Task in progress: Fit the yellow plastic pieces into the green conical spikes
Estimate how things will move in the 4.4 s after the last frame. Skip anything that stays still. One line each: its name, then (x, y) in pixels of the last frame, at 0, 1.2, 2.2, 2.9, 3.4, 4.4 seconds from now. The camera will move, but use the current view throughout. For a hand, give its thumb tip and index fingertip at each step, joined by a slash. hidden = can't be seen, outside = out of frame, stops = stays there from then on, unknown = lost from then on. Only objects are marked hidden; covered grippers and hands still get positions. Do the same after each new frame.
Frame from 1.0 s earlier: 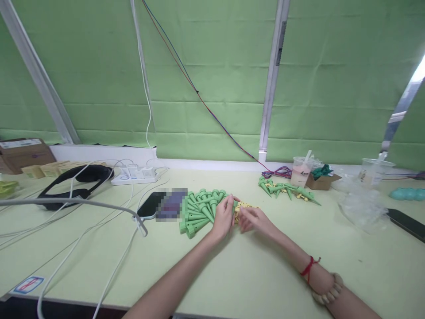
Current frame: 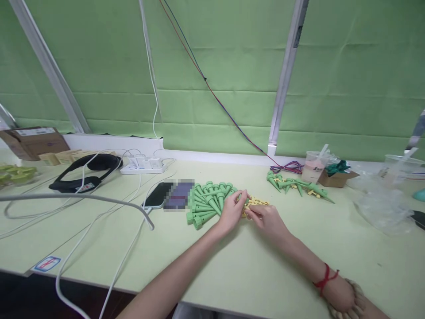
left hand: (249, 191)/(251, 200) (258, 197)/(263, 205) (248, 187)/(255, 196) (249, 190)/(253, 199) (250, 190)/(253, 197) (253, 191)/(253, 201)
right hand: (244, 210)/(250, 223) (244, 217)/(247, 223) (248, 203)/(244, 214) (246, 210)/(250, 216) (244, 209)/(243, 216) (246, 210)/(252, 213)

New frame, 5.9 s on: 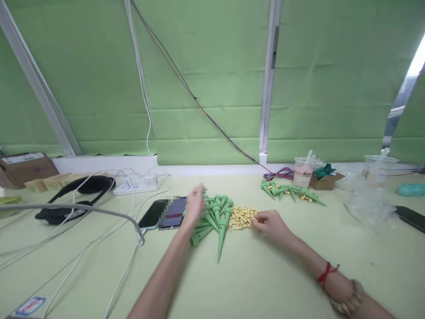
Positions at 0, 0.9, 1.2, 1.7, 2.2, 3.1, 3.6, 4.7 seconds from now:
green conical spike: (222, 237) (229, 225) hidden hidden hidden hidden hidden (217, 238)
green conical spike: (312, 197) (312, 197) (292, 199) (255, 205) (264, 208) (249, 212) (244, 215) (252, 232)
small yellow plastic piece: hidden hidden hidden hidden hidden hidden (250, 217) (255, 226)
left hand: (208, 186)/(212, 197) (236, 230)/(235, 208) (229, 219)/(229, 204) (241, 229)/(246, 227) (241, 229)/(242, 228) (246, 236)/(247, 235) (250, 220)/(252, 207) unknown
right hand: (249, 217)/(261, 230) (286, 200)/(291, 186) (298, 198)/(300, 189) (253, 204)/(255, 213) (262, 210)/(264, 211) (255, 207)/(263, 223) (246, 212)/(255, 231) (253, 214)/(263, 230)

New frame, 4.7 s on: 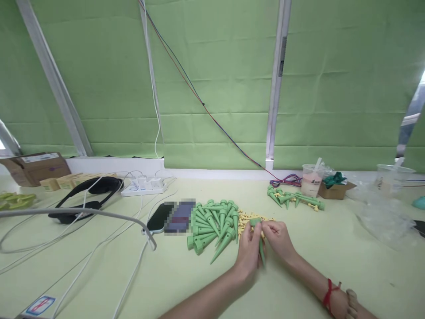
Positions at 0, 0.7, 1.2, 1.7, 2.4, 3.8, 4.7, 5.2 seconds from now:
green conical spike: (260, 241) (255, 252) (251, 251) (243, 242) (245, 239) (265, 227) (246, 229) (243, 221)
small yellow plastic piece: (262, 234) (259, 242) (256, 236) hidden hidden (264, 223) (245, 215) (246, 213)
right hand: (260, 222)/(271, 239) (260, 228)/(265, 252) (257, 228)/(261, 247) (253, 228)/(258, 245) (253, 224)/(259, 241) (264, 216)/(274, 230) (246, 211)/(251, 228) (247, 206)/(248, 216)

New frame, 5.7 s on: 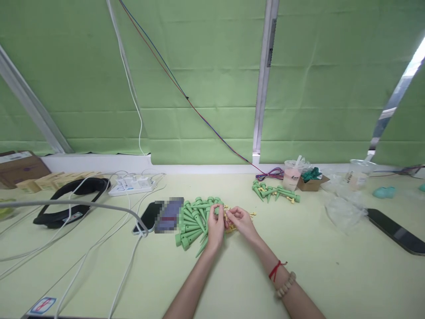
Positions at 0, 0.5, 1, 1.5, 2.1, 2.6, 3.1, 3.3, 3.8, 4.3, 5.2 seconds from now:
green conical spike: (218, 214) (217, 214) (219, 213) (223, 215) (225, 233) (226, 217) (228, 216) (226, 215) (225, 217) (226, 232) (228, 238)
small yellow plastic piece: (226, 214) (227, 211) (228, 212) hidden hidden hidden hidden hidden hidden hidden (231, 226)
left hand: (224, 205)/(223, 208) (226, 205)/(226, 210) (226, 204)/(226, 209) (231, 207)/(230, 210) (233, 207)/(235, 217) (232, 210)/(232, 211) (235, 212)/(231, 203) (234, 209)/(231, 204) (235, 207)/(233, 209) (237, 210)/(235, 216) (234, 212)/(234, 217)
right hand: (226, 212)/(229, 216) (226, 213)/(231, 218) (227, 212)/(230, 221) (232, 210)/(234, 228) (235, 215)/(238, 231) (233, 212)/(236, 228) (234, 212)/(238, 224) (234, 212)/(236, 227) (235, 212)/(232, 228) (236, 215)/(235, 230) (234, 215)/(232, 233)

